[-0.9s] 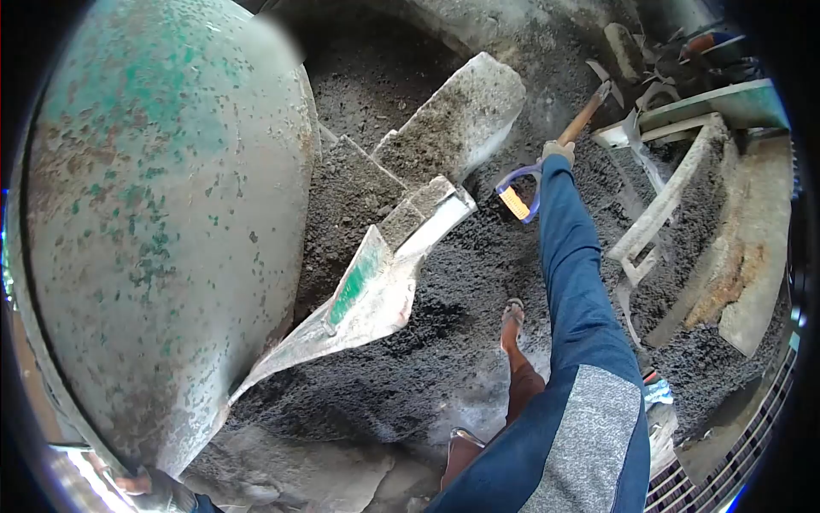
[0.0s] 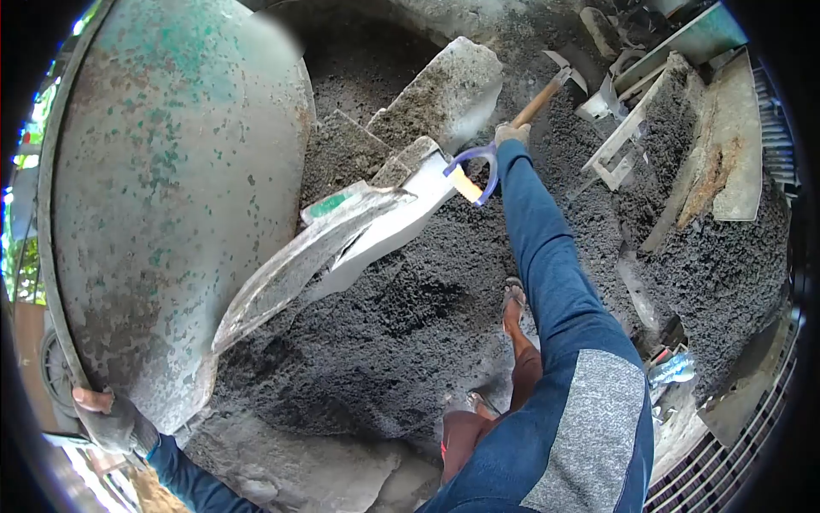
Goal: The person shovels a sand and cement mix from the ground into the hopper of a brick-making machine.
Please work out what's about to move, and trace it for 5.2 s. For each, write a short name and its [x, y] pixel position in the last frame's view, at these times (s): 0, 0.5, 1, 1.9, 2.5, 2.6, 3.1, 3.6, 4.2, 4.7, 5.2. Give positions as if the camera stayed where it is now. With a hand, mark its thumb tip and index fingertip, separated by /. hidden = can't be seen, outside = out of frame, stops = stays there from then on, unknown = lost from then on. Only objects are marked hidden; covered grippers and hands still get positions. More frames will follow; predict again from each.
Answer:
shovel with wooden shaft and purple grip: [532, 109] [542, 250] [608, 311] [603, 321] [598, 279] [598, 290] [586, 173] [590, 322] [548, 491] [559, 455] [581, 431]
left hand: [77, 387]/[79, 387] [80, 380]/[78, 370] unknown
right hand: [505, 128]/[518, 127] [529, 293]/[536, 280] [600, 341]/[602, 328] [607, 352]/[608, 336] [599, 310]/[605, 292] [608, 334]/[610, 314] [586, 209]/[591, 205] [595, 363]/[601, 344] outside/[566, 502] [603, 501]/[606, 495] [602, 500]/[602, 498]

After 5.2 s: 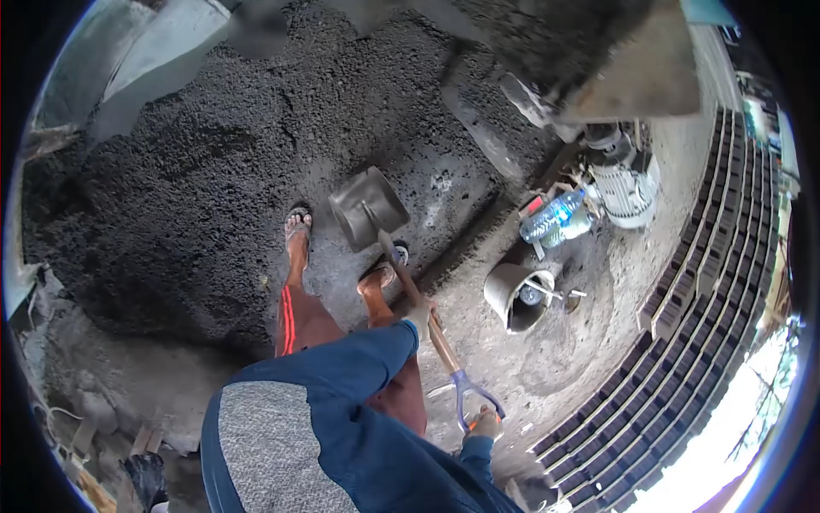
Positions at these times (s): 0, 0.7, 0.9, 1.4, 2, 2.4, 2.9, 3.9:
shovel with wooden shaft and purple grip: [407, 285] [338, 251] [316, 291] [479, 218] [421, 120] [275, 208] [310, 254] [263, 233]
left hand: [433, 295]/[431, 302] [370, 258]/[380, 266] [313, 274]/[322, 285] [544, 297]/[516, 302] [423, 364]/[416, 346] [279, 433]/[296, 427] [333, 445]/[336, 426] [291, 324]/[295, 324]
right hand: [483, 404]/[483, 402] [461, 354]/[460, 354] [442, 393]/[442, 395] [423, 419]/[428, 419] [388, 400]/[413, 398] [398, 404]/[404, 397] [399, 412]/[394, 402] [379, 413]/[382, 406]

